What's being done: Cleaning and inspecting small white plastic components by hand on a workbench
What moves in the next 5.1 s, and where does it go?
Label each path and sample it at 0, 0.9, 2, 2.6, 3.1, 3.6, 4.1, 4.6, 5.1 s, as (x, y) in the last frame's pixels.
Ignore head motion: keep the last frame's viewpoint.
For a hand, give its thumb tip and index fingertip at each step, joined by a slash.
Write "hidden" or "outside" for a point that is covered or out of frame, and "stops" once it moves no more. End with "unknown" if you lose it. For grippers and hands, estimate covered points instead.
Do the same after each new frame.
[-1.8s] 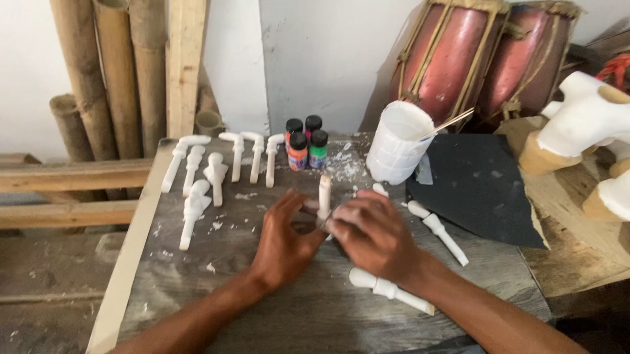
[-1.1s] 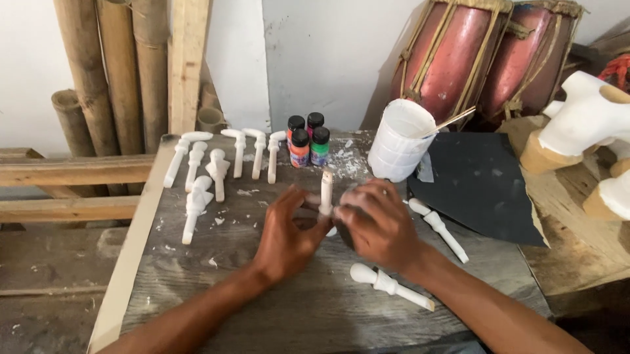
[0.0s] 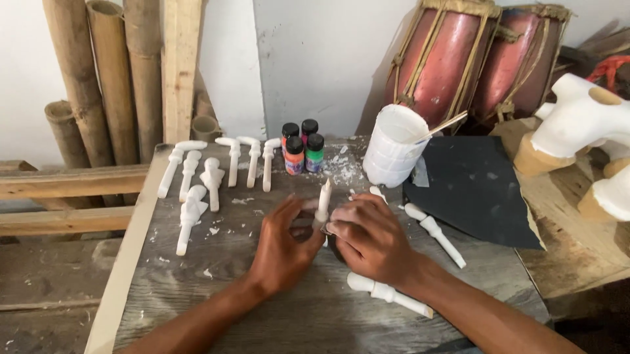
white carved foot-shaped component: (322, 213) (320, 215) (321, 213) (322, 214) (323, 214) (321, 211) (313, 201) (312, 198) (321, 195)
small folded grey sandpaper scrap: (321, 227) hidden hidden hidden hidden hidden (342, 200) (352, 202) (371, 202)
left hand: (325, 225)/(326, 205) (327, 223)/(328, 207) (331, 222)/(330, 212) (328, 222)/(325, 203) (327, 221)/(329, 203) (326, 220)/(327, 204) (311, 205)/(322, 197) (320, 206)/(316, 192) (321, 202)/(313, 191)
right hand: (335, 226)/(331, 230) (333, 220)/(334, 224) (337, 214)/(339, 217) (336, 216)/(333, 216) (333, 222)/(332, 226) (335, 217)/(334, 219) (345, 203)/(340, 200) (359, 205)/(351, 198) (340, 204)/(340, 201)

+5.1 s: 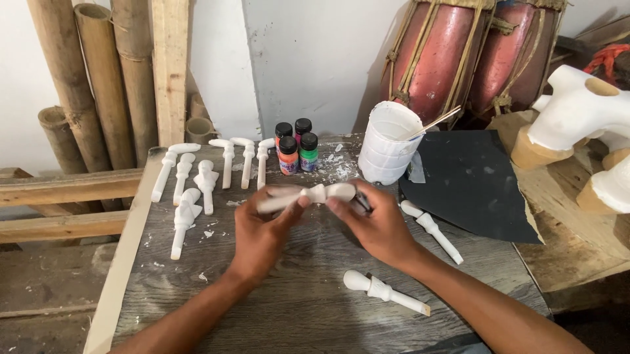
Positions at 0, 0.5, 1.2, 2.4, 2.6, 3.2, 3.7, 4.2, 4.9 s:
white carved foot-shaped component: (311, 196) (330, 215) (315, 202) stops
small folded grey sandpaper scrap: (361, 202) (361, 204) (345, 192) (319, 220) (319, 221) (320, 223) (320, 224) (326, 212) hidden
left hand: (311, 202)/(303, 192) (332, 224)/(332, 207) (322, 212)/(316, 196) (320, 220)/(314, 211) (321, 222)/(316, 211) (320, 225)/(313, 214) stops
right hand: (329, 205)/(331, 201) (328, 195)/(331, 201) (350, 199)/(335, 190) (325, 216)/(330, 216) (329, 222)/(328, 221) (327, 218)/(330, 218) (323, 222)/(334, 227) (331, 214)/(330, 213) (325, 217)/(330, 219)

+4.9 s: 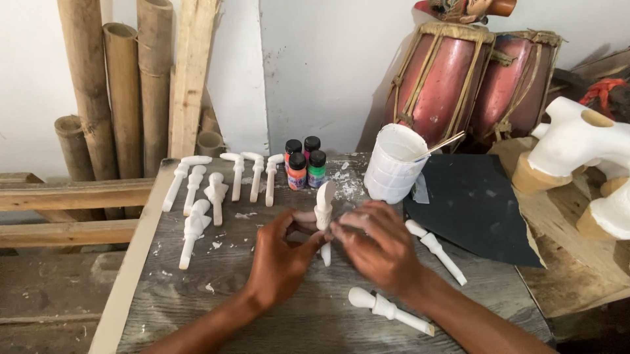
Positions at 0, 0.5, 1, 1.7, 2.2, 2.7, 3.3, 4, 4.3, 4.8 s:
small folded grey sandpaper scrap: hidden hidden (327, 233) (334, 228) (339, 224) (336, 222) hidden hidden hidden hidden
right hand: (334, 230)/(339, 232) (333, 232)/(339, 235) (329, 233)/(337, 233) (346, 224)/(344, 221) (344, 228)/(342, 223) (343, 227)/(341, 222) (340, 221)/(342, 226) (335, 231)/(338, 230) stops

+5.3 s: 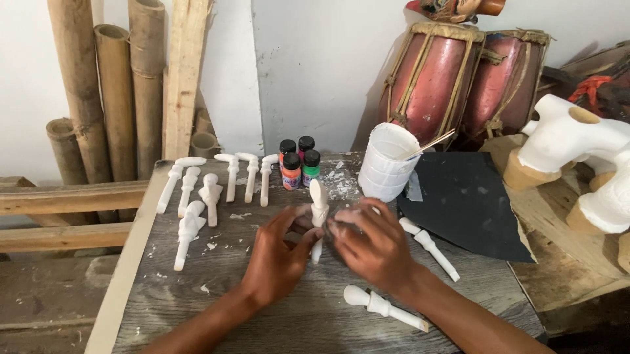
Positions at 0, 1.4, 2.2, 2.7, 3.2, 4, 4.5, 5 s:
left hand: (317, 234)/(314, 212) (318, 235)/(318, 217) (320, 236)/(322, 213) (326, 239)/(322, 233) (325, 237)/(319, 237) (323, 235)/(316, 229) (321, 230)/(314, 239) (323, 236)/(314, 234)

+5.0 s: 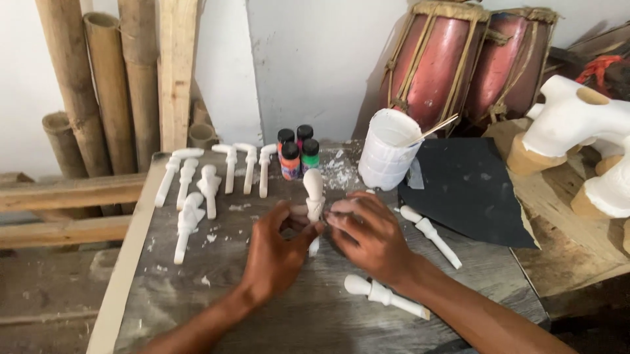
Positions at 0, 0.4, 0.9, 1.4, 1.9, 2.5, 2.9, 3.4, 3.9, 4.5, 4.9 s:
white carved foot-shaped component: (315, 210) (311, 207) (314, 210) (318, 207) (320, 210) (319, 209) (324, 217) stops
small folded grey sandpaper scrap: (329, 214) (329, 212) (319, 223) (337, 205) (332, 212) (349, 203) (325, 214) hidden hidden hidden hidden
left hand: (321, 227)/(313, 225) (320, 221)/(307, 222) (318, 230)/(312, 220) (322, 222)/(319, 218) (320, 221)/(320, 228) (324, 224)/(316, 212) (331, 228)/(335, 224) (332, 232)/(328, 242) (332, 238)/(332, 239) (329, 236)/(326, 237) (329, 230)/(324, 241)
right hand: (329, 222)/(330, 219) (327, 221)/(333, 216) (329, 227)/(328, 221) (340, 210)/(342, 208) (335, 216)/(338, 212) (354, 210)/(353, 202) (334, 213)/(333, 213) (327, 224)/(341, 223) (327, 217)/(340, 219) (323, 223)/(335, 223) (326, 223)/(338, 225)

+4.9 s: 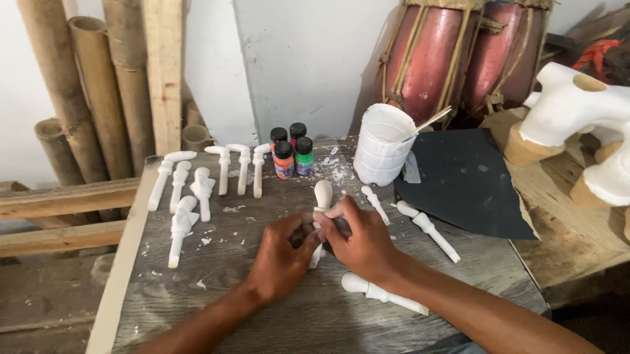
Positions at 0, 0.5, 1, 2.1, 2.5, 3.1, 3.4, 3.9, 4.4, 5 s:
left hand: (321, 230)/(316, 241) (323, 232)/(328, 239) (321, 227)/(326, 235) (325, 231)/(333, 221) (324, 231)/(331, 230) (324, 230)/(333, 235) (320, 227)/(330, 232) (328, 230)/(335, 242) (331, 235)/(330, 249) (326, 234)/(325, 247)
right hand: (318, 223)/(330, 225) (320, 214)/(329, 214) (324, 207)/(338, 208) (320, 221)/(332, 223) (321, 218)/(333, 220) (322, 207)/(331, 207) (328, 210)/(340, 211) (317, 223)/(331, 223) (323, 214)/(337, 216) (320, 216)/(329, 215)

